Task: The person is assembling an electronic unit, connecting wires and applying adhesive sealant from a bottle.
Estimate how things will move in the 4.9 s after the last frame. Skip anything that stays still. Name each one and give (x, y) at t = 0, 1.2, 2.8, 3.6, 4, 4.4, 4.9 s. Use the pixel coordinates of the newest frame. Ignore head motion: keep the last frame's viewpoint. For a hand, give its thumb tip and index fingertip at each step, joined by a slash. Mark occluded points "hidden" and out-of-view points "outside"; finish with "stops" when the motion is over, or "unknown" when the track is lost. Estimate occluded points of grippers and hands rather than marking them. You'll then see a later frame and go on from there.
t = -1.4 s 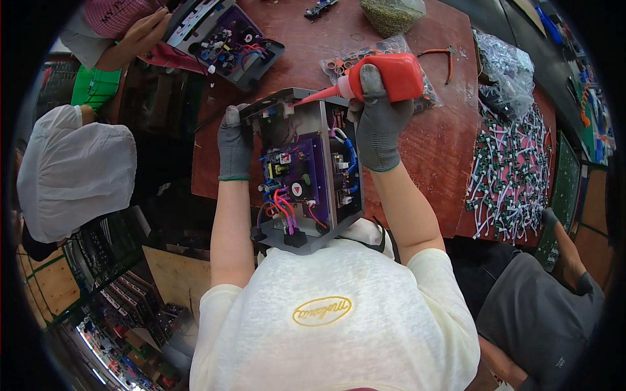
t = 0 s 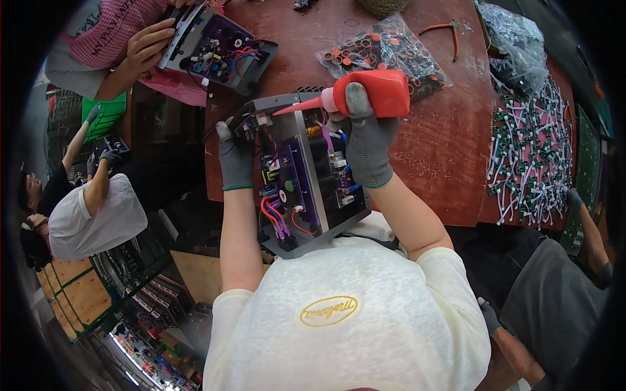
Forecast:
open electronic unit with purple circuit board: (301, 176) (308, 168) (370, 212) (470, 259) (396, 342) hidden hidden
red sealant squeeze bottle: (370, 95) (445, 79) (474, 93) stops
left hand: (216, 125)/(238, 116) (223, 118)/(239, 111) (343, 82)/(337, 79) (457, 142)/(453, 129) (320, 151)/(317, 145) (250, 209)/(253, 208) (274, 230)/(277, 227)
right hand: (356, 84)/(352, 84) (441, 78)/(435, 71) (418, 245)/(419, 243) (503, 286)/(508, 283) (475, 336)/(477, 343) (279, 123)/(274, 115) (362, 120)/(364, 107)

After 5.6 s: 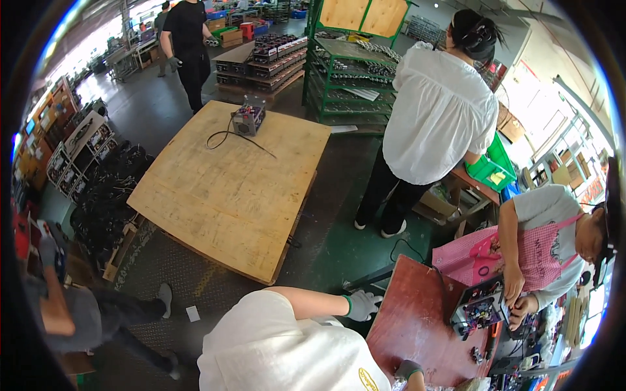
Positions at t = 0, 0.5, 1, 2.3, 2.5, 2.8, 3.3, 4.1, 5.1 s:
left hand: (370, 318)/(378, 308) (370, 328)/(372, 324) (374, 322)/(379, 317) (362, 320)/(368, 312) (364, 321)/(371, 314) (364, 320)/(371, 314) (364, 323)/(372, 318) (367, 327)/(374, 324) (367, 325)/(375, 322)
right hand: (401, 368)/(403, 367) (397, 371)/(399, 370) (394, 373)/(396, 372) outside outside outside outside outside outside

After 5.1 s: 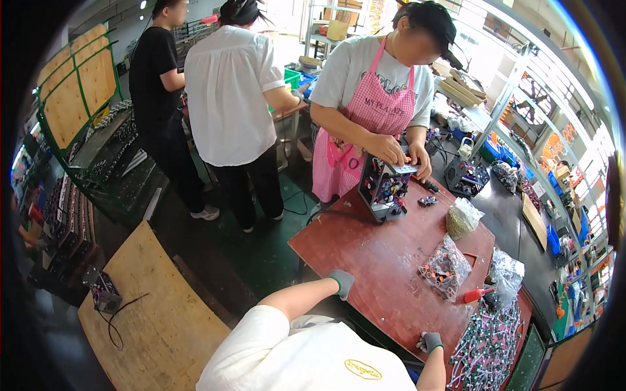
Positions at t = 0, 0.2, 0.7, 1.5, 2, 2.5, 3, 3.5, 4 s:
open electronic unit with purple circuit board: (384, 189) (384, 189) (384, 189) (384, 189) (384, 189) (389, 207) (388, 207) (389, 203) (398, 220)
left hand: (342, 298)/(343, 288) (342, 298)/(343, 287) (342, 297)/(345, 288) (340, 298)/(339, 289) (356, 279)/(357, 271) (372, 222)/(367, 193) (361, 228)/(355, 204) (356, 227)/(353, 206) (360, 270)/(361, 244)
right hand: (422, 333)/(420, 339) (422, 332)/(420, 339) (422, 333)/(421, 339) (419, 334)/(417, 339) (419, 334)/(416, 340) (420, 334)/(416, 341) (415, 329)/(417, 334) (393, 238)/(397, 232) (405, 271)/(407, 264)

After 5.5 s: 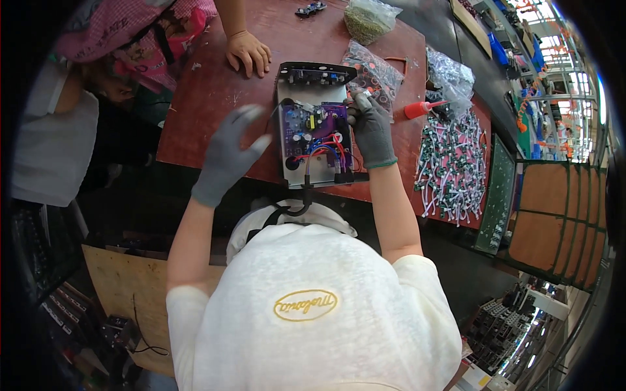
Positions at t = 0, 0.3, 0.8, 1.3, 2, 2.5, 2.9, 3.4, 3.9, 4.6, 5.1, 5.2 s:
open electronic unit with purple circuit board: (316, 127) (315, 132) (309, 132) (310, 132) (328, 127) (320, 131) (318, 132) (317, 133) (312, 130) (320, 131) (342, 144) (342, 145)
left hand: (261, 138)/(258, 112) (287, 106)/(292, 96) (265, 88)/(268, 84) (270, 90)/(272, 80) (323, 98)/(330, 87) (321, 78)/(327, 53) (320, 85)/(322, 57) (319, 87)/(325, 64) (244, 109)/(244, 103) (300, 159)/(298, 146) (309, 147)/(291, 127) (311, 138)/(298, 116)
right hand: (360, 95)/(352, 92) (354, 95)/(345, 93) (340, 91)/(336, 95) (337, 92)/(339, 96) (329, 104)/(320, 103) (337, 94)/(341, 101) (333, 91)/(339, 97) (333, 87)/(337, 95) (362, 118)/(358, 119) (351, 135)/(343, 131) (380, 136)/(379, 129) (385, 126)/(387, 117)

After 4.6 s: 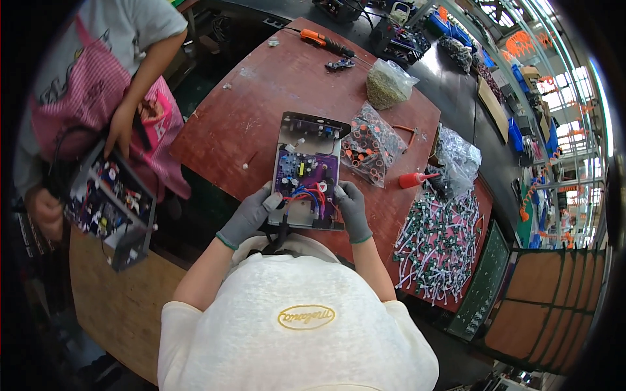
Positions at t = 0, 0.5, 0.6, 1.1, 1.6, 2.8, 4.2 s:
open electronic unit with purple circuit board: (308, 176) (325, 193) (323, 194) (323, 198) (321, 196) (325, 197) (328, 200)
left hand: (280, 193)/(285, 184) (293, 187)/(284, 165) (298, 180)/(293, 157) (297, 163)/(299, 159) (298, 163)/(304, 158) (311, 167)/(311, 163) (334, 158)/(341, 133)
right hand: (337, 188)/(331, 183) (362, 194)/(363, 188) (367, 185)/(371, 178) (314, 175)/(323, 170) (307, 174)/(314, 167) (339, 160)/(342, 163) (341, 166)/(346, 167)

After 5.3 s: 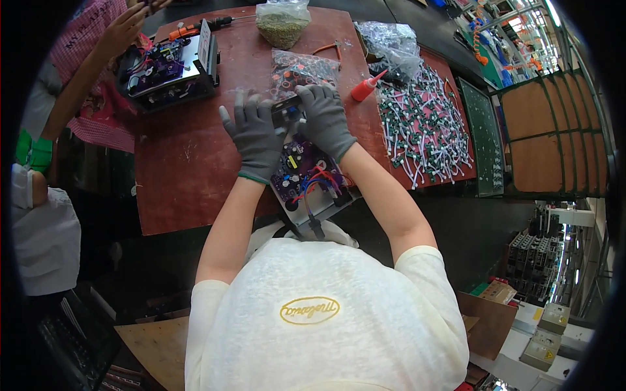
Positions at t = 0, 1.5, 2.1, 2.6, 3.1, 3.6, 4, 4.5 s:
open electronic unit with purple circuit board: (306, 166) (293, 167) (298, 164) stops
left hand: (283, 122)/(270, 102) (260, 159)/(264, 143) (271, 145)/(264, 137) (270, 142)/(262, 141) (265, 144)/(262, 135) (268, 140)/(269, 134) (255, 124)/(250, 105) (258, 127)/(257, 106)
right hand: (298, 120)/(300, 86) (277, 175)/(264, 171) (299, 111)/(297, 110) (288, 122)/(293, 120) (281, 131)/(278, 137) (279, 148)/(281, 141) (291, 121)/(293, 124) (290, 117)/(294, 118)

